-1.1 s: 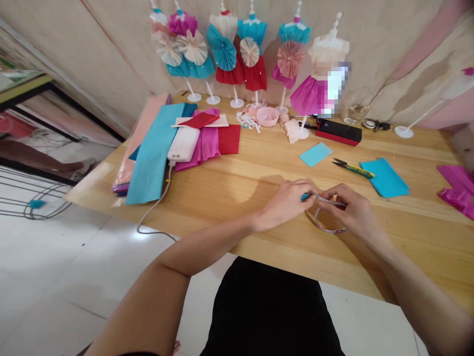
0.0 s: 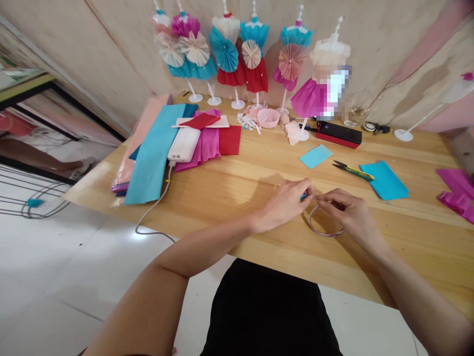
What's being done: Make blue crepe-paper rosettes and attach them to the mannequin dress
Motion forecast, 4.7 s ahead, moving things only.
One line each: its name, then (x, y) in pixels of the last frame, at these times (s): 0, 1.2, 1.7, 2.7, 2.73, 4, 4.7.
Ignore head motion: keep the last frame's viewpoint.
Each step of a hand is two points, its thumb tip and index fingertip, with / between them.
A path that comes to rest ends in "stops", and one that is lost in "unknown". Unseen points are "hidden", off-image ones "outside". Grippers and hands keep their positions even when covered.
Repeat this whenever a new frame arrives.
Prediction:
pleated blue crepe-paper fan: (304, 196) (317, 202) (315, 207) (326, 204) (327, 204) (337, 185) (330, 187)
thin roll of double-sided tape: (327, 219) (333, 215) (337, 217) (338, 212) (340, 209) (363, 202) (354, 202)
left hand: (311, 196)/(314, 197) (319, 194)/(324, 189) (322, 195)/(325, 193) (323, 198)/(333, 190) (323, 199)/(335, 192) (324, 200)/(320, 199) (320, 198)/(317, 203)
right hand: (322, 201)/(317, 202) (330, 199)/(324, 199) (333, 203)/(326, 205) (333, 203)/(332, 203) (332, 204)/(331, 205) (340, 206)/(335, 202) (332, 204)/(336, 194)

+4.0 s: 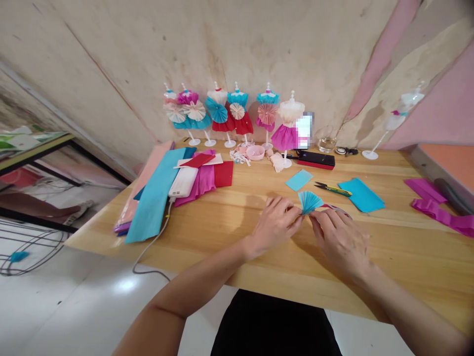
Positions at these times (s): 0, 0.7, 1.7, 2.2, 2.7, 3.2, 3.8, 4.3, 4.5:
pleated blue crepe-paper fan: (310, 203) (305, 205) (288, 197) (279, 198) (273, 195) stops
thin roll of double-sided tape: (332, 215) (326, 215) (327, 204) (321, 206) (322, 206) (310, 219) (314, 219) (315, 223) (317, 223)
left hand: (301, 217)/(299, 217) (298, 216)/(296, 221) (284, 205)/(286, 209) (274, 202)/(270, 202) (309, 228)/(305, 215) (302, 215)/(297, 214) (303, 220)/(299, 222) (305, 224)/(300, 228) (301, 217)/(295, 221)
right hand: (315, 221)/(311, 218) (309, 220)/(311, 211) (320, 205)/(322, 199) (316, 208)/(318, 202) (312, 218)/(311, 213) (308, 215)/(304, 216) (309, 222)/(305, 217) (306, 223)/(311, 228) (305, 224)/(311, 233)

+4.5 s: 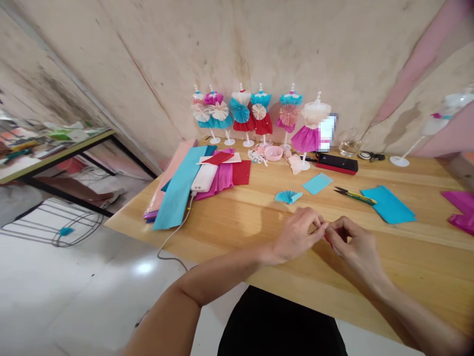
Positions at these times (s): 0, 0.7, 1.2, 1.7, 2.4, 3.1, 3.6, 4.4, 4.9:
pleated blue crepe-paper fan: (288, 197) (288, 197) (288, 197) (288, 197) (288, 197) (288, 197) (298, 200) (316, 196) (337, 200)
thin roll of double-sided tape: (337, 230) (385, 206) (410, 194) stops
short white strip of tape: hidden (316, 207) (319, 212) (328, 222) (330, 213) (331, 213) (328, 213) (343, 210) (362, 189)
left hand: (322, 222)/(315, 226) (322, 217)/(313, 209) (322, 219)/(319, 215) (328, 231)/(331, 223) (295, 196)/(290, 187) (293, 194)/(292, 193) (295, 212)/(306, 213) (325, 192)/(323, 189) (342, 194)/(335, 192)
right hand: (326, 230)/(332, 239) (405, 186)/(422, 178) (329, 212)/(324, 216) (335, 226)/(333, 223) (340, 217)/(338, 217) (342, 215)/(340, 221) (340, 215)/(337, 219) (356, 216)/(350, 219) (366, 214)/(365, 198)

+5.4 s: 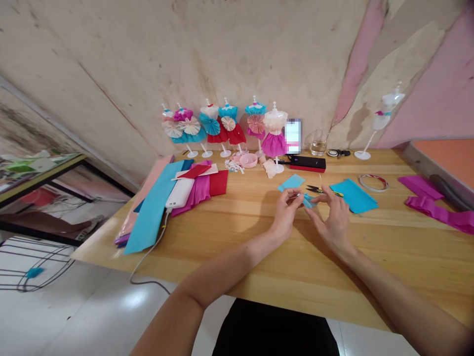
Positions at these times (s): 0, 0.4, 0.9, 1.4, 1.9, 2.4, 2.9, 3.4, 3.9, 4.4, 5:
short white strip of tape: (315, 183) (315, 181) (321, 179) (326, 176) (327, 177) (325, 178) (320, 182) (303, 205) stops
left hand: (303, 196)/(301, 192) (305, 198)/(305, 197) (298, 194)/(305, 197) (311, 204)/(311, 201) (313, 206)/(313, 203) (315, 209)/(305, 197) (308, 204)/(307, 204) (305, 202)/(304, 202) (307, 203)/(305, 203) (308, 205)/(308, 204) (310, 206)/(310, 204)
right hand: (310, 208)/(324, 186) (308, 208)/(318, 187) (314, 205)/(322, 184) (320, 205)/(327, 184) (320, 204)/(329, 184) (320, 204)/(327, 186) (316, 205)/(325, 187) (311, 207)/(310, 209) (315, 204)/(314, 207) stops

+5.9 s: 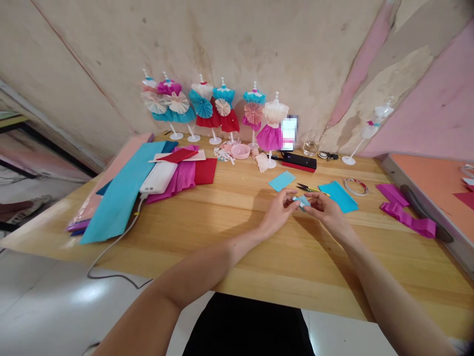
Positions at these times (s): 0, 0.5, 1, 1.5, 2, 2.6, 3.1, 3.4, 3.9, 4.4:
pleated blue crepe-paper fan: (302, 202) (300, 202) (298, 211) (298, 213) (296, 209) (297, 201) (301, 193) stops
left hand: (302, 202)/(300, 194) (301, 200)/(300, 201) (301, 210)/(303, 212) (302, 209)/(303, 212) (299, 207)/(299, 209) (304, 205)/(299, 201) (300, 202)/(305, 205) stops
right hand: (304, 207)/(305, 196) (302, 205)/(302, 199) (305, 207)/(301, 204) (305, 207)/(301, 205) (305, 208)/(301, 207) (308, 206)/(308, 209) (308, 206)/(306, 207) (308, 207)/(304, 206) stops

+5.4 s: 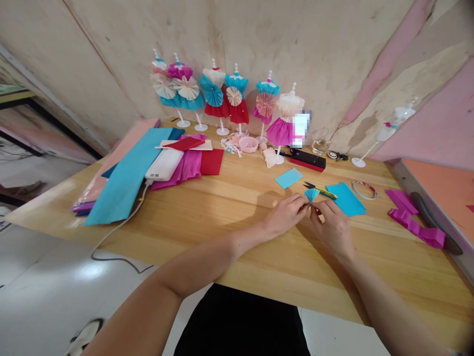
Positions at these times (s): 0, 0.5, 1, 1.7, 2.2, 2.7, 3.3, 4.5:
left hand: (308, 207)/(310, 208) (308, 207)/(309, 208) (307, 207)/(308, 209) (305, 208)/(306, 210) (306, 208)/(307, 212) (306, 205)/(307, 208) (304, 204)/(305, 206) (234, 137)/(237, 139)
right hand: (314, 209)/(309, 208) (314, 208)/(312, 210) (313, 208)/(313, 212) (313, 208)/(313, 212) (313, 209)/(311, 212) (313, 208)/(312, 211) (314, 205)/(313, 209) (328, 199)/(324, 202)

